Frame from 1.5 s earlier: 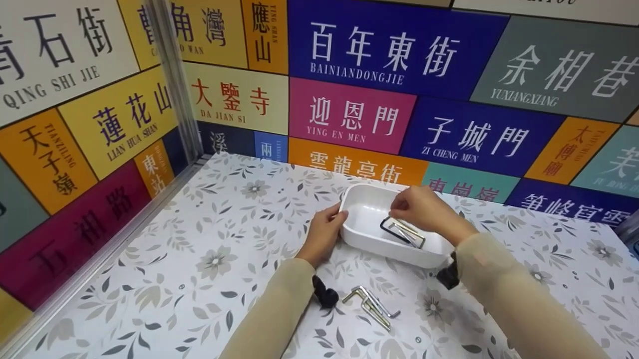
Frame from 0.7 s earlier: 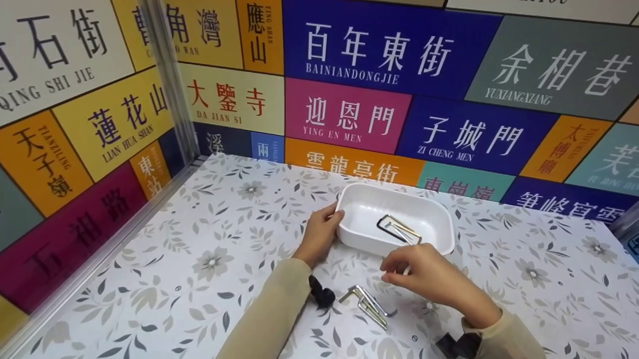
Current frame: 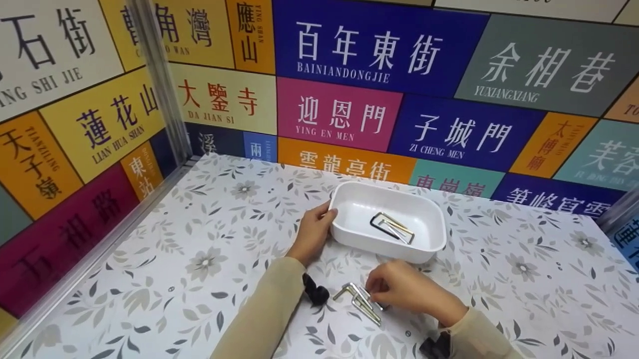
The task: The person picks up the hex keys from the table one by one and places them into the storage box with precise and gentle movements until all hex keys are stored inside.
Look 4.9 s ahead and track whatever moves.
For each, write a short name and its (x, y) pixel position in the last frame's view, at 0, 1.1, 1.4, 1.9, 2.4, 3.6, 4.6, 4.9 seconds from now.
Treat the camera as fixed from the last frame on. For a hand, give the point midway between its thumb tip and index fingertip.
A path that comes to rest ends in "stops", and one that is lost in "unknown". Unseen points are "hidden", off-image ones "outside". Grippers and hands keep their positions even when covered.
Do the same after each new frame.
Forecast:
thin silver hex key: (367, 296) (374, 295) (373, 294) (373, 296) (373, 296) (374, 293) (380, 274) (383, 260)
right hand: (376, 292) (383, 289) (381, 289) (381, 289) (381, 288) (381, 287) (386, 268) (386, 256)

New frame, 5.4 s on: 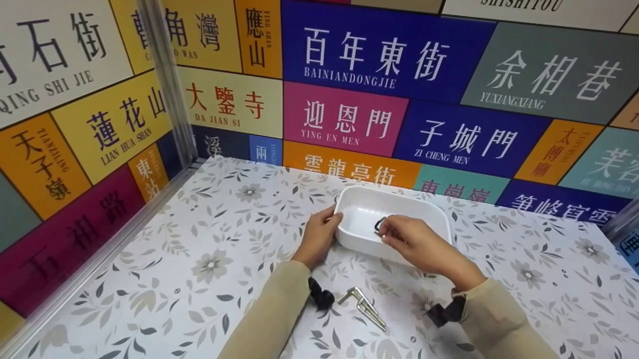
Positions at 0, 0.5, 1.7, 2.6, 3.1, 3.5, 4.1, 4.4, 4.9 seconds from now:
thin silver hex key: (383, 236) (380, 217) (357, 212) (361, 221) (368, 222) (370, 223) stops
right hand: (388, 233) (385, 215) (364, 209) (368, 218) (373, 219) (374, 217) (385, 225) (387, 242) (383, 278)

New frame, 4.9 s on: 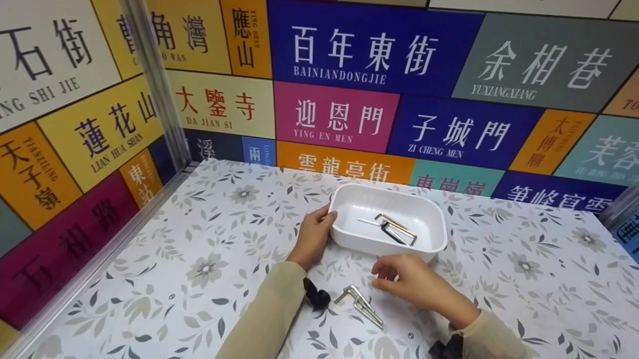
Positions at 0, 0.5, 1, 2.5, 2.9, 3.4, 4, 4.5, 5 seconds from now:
short silver hex key: (361, 297) (361, 297) (361, 297) (368, 287) (368, 287) (369, 288) (370, 289) (369, 284) (370, 280)
right hand: (379, 275) (372, 288) (370, 290) (377, 284) (379, 285) (382, 284) (380, 284) (377, 279) (377, 277)

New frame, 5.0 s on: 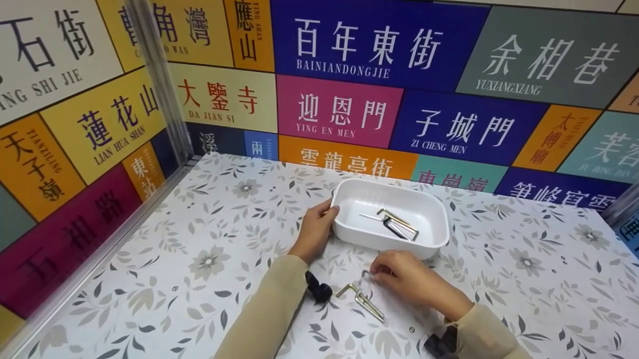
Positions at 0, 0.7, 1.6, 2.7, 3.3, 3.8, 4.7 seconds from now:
short silver hex key: (371, 274) (375, 266) (373, 226) (370, 203) (368, 206) (365, 212) (365, 215)
right hand: (378, 271) (382, 262) (382, 224) (380, 201) (375, 203) (372, 209) (372, 208)

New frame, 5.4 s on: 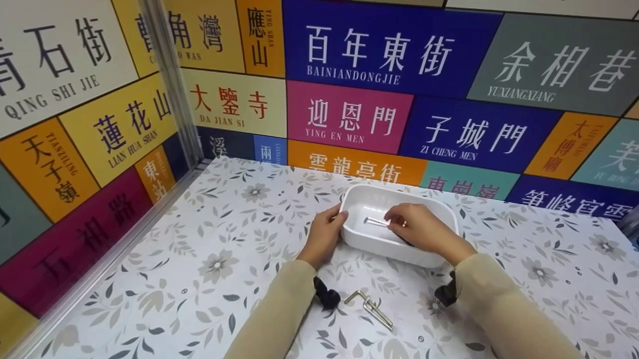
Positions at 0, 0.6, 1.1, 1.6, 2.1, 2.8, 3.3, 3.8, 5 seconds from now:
silver hex key: (376, 316) (376, 316) (376, 316) (376, 316) (373, 313) (378, 303) (379, 299) stops
right hand: (393, 218) (393, 251) (383, 281) (381, 303) (381, 307) (390, 297) (390, 296) (392, 295) (390, 291)

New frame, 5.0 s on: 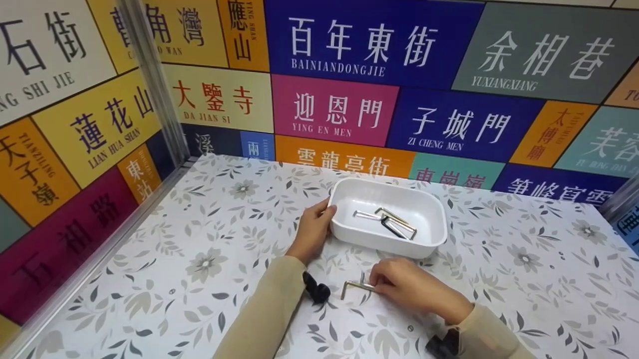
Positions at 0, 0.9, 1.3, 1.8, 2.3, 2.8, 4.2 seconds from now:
silver hex key: (370, 287) (370, 281) (370, 281) (370, 281) (367, 274) (366, 258) (360, 211)
right hand: (380, 282) (380, 278) (381, 279) (380, 278) (377, 273) (375, 256) (368, 207)

